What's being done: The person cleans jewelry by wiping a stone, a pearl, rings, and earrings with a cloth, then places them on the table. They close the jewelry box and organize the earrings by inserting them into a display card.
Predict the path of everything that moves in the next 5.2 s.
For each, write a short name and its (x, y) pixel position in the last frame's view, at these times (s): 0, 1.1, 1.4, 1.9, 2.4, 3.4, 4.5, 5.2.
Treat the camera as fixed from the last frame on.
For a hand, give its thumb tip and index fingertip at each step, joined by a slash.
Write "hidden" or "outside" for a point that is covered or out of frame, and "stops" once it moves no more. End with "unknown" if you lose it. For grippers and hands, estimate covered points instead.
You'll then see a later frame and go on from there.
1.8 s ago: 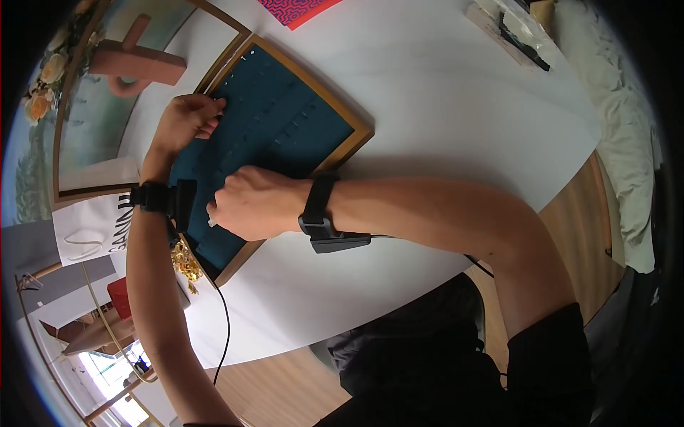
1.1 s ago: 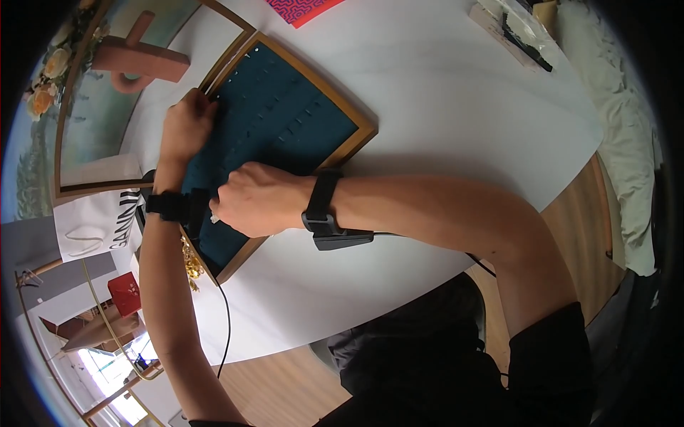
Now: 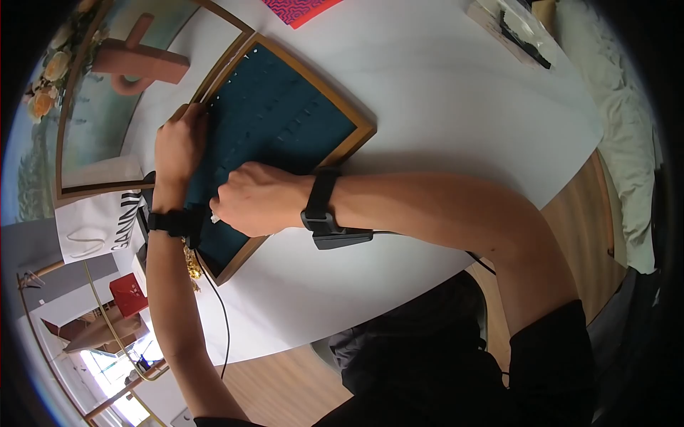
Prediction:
white cleaning cloth: (215, 218) (198, 172) (197, 188) (213, 187) (211, 181) hidden hidden hidden
left hand: (204, 114)/(201, 110) (202, 187)/(205, 180) (202, 190)/(205, 183) (219, 189)/(220, 184) (186, 237)/(185, 232) (190, 125)/(197, 119) (217, 133)/(219, 120) (239, 116)/(227, 106)
right hand: (238, 210)/(240, 205) (204, 167)/(217, 175) (198, 192)/(215, 186) (211, 184)/(218, 172) (215, 176)/(214, 165) (227, 196)/(231, 191) stops

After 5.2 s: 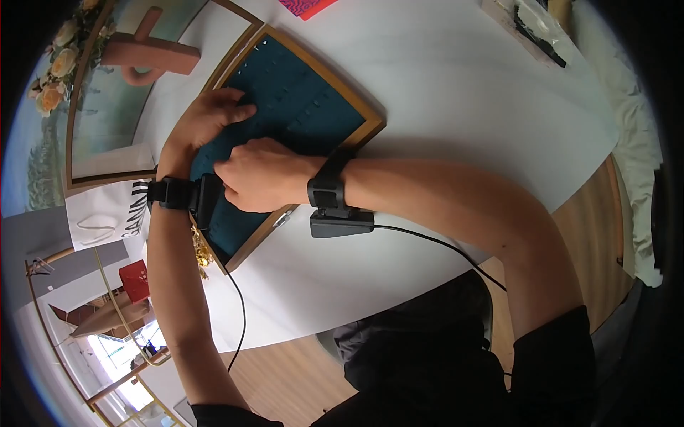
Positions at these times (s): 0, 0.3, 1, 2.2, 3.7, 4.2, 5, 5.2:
white cleaning cloth: hidden hidden hidden hidden (213, 166) (217, 174) (225, 167) (225, 173)
left hand: (248, 108)/(237, 97) (256, 114)/(241, 106) (262, 112)/(230, 112) (261, 108)/(227, 119) (219, 181)/(219, 171) (227, 185)/(222, 179) (222, 185)/(220, 177) (213, 185)/(216, 177)
right hand: (233, 188)/(242, 181) (234, 186)/(243, 180) (235, 187)/(244, 181) (237, 189)/(244, 184) (211, 164)/(221, 153) (217, 182)/(228, 172) (217, 165)/(233, 163) (220, 174)/(226, 166)

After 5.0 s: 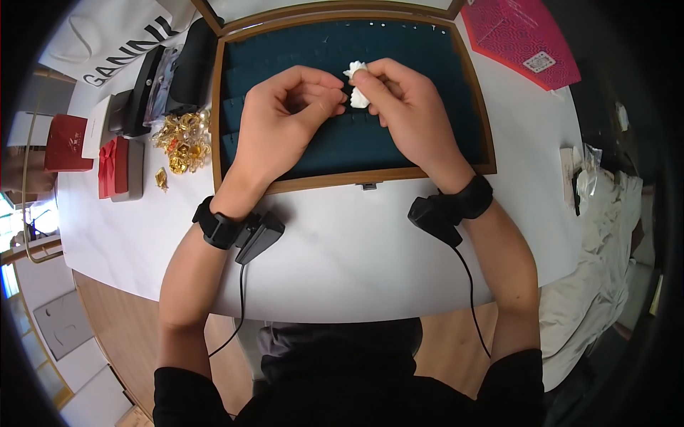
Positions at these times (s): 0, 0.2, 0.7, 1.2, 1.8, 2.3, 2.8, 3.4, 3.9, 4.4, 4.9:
white cleaning cloth: (357, 85) (349, 91) (340, 109) (335, 110) (337, 113) (342, 114) (343, 114) (346, 108) (347, 92) (338, 108) (354, 96)
small silver earring: (325, 41) (325, 41) (325, 41) (325, 41) (325, 41) hidden hidden hidden hidden hidden (340, 106)
left hand: (335, 99)/(339, 89) (331, 90)/(338, 85) (341, 99)/(339, 102) (172, 113)/(162, 116) (214, 75)/(210, 73) (325, 37)/(310, 32) (320, 39)/(310, 39) (314, 32)/(305, 42) (319, 95)/(314, 82) (335, 118)/(330, 98) (332, 111)/(335, 97)
right hand: (360, 78)/(361, 90) (350, 87)/(351, 85) (346, 103)/(342, 93) (338, 106)/(341, 101) (339, 107)/(342, 103) (350, 105)/(348, 106) (349, 107)/(349, 103) (355, 105)/(353, 101) (353, 93)/(354, 81) (339, 109)/(341, 104) (356, 89)/(359, 83)

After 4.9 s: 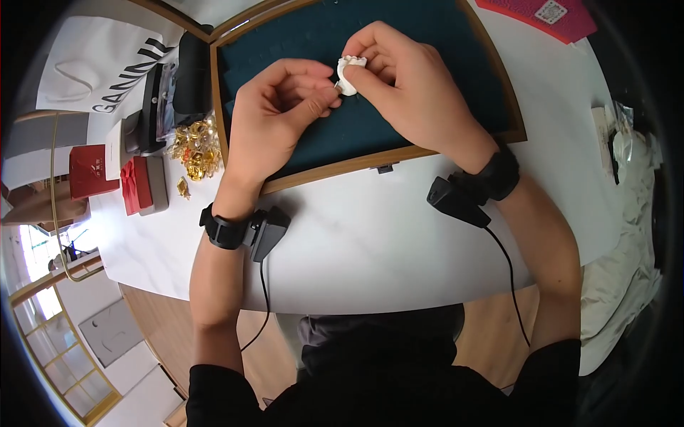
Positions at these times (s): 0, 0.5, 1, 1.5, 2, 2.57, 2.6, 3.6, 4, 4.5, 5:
white cleaning cloth: (349, 75) (345, 81) (342, 85) (345, 75) (344, 80) (344, 99) (343, 99) (331, 99) stops
left hand: (330, 95)/(331, 79) (320, 84)/(327, 72) (328, 90)/(328, 86) (198, 97)/(201, 89) (174, 123)/(172, 115) (351, 5)/outside (353, 2)/outside outside outside outside outside
right hand: (350, 67)/(353, 60) (352, 80)/(350, 74) (342, 83)/(345, 75) (346, 73)/(350, 65) (346, 75)/(349, 68) (358, 107)/(350, 100) (358, 107)/(349, 99) (349, 106)/(341, 99) stops

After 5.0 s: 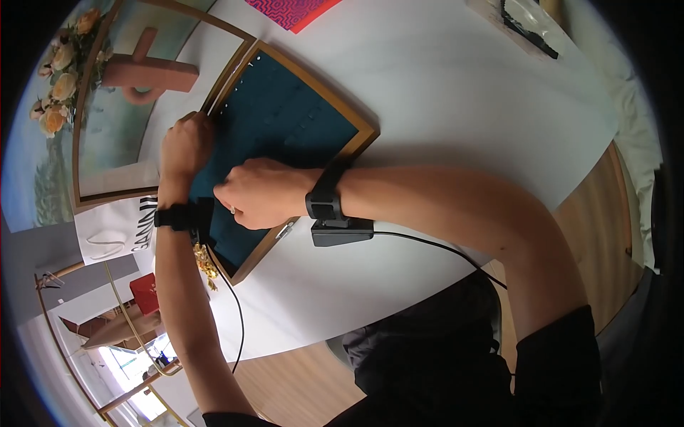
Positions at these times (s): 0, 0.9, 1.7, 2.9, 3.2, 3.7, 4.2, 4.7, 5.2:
white cleaning cloth: (233, 210) (232, 210) (223, 192) (231, 213) (233, 214) (230, 203) (233, 201) (236, 197) (237, 195)
left hand: (205, 122)/(206, 124) (209, 139)/(205, 138) (218, 196)/(226, 192) (217, 205)/(225, 204) (219, 203)/(228, 204) (214, 201)/(225, 200) (219, 200)/(218, 197) (221, 203)/(212, 199) (224, 204)/(214, 199)
right hand: (243, 207)/(242, 205) (243, 207)/(241, 205) (220, 188)/(223, 182) (225, 208)/(229, 203) (225, 207)/(229, 203) (214, 202)/(220, 193) (218, 197)/(221, 192) (224, 191)/(226, 186) (227, 192)/(229, 189)

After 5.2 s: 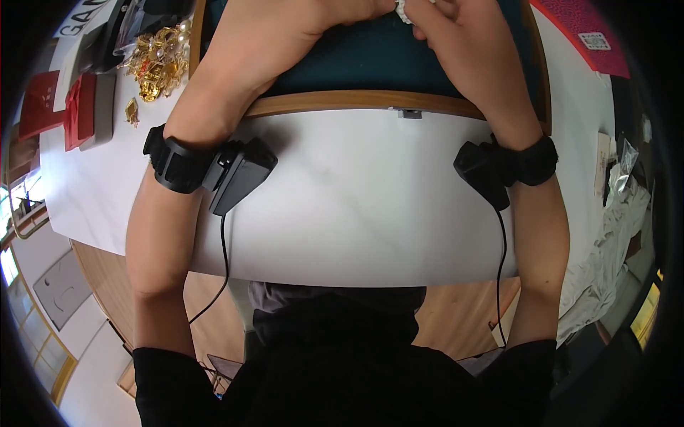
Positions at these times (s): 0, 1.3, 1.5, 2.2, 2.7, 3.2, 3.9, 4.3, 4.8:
white cleaning cloth: (403, 11) (377, 18) (400, 13) (383, 9) (382, 9) (375, 22) hidden hidden hidden
left hand: outside outside outside (119, 54)/(120, 42) (122, 44)/(115, 42) outside outside outside outside
right hand: outside (391, 2)/(410, 9) outside/(415, 3) outside/(416, 6) outside/(416, 4) (397, 17)/(406, 16) (402, 20)/(412, 17) (400, 20)/(408, 16) (405, 21)/(406, 16)

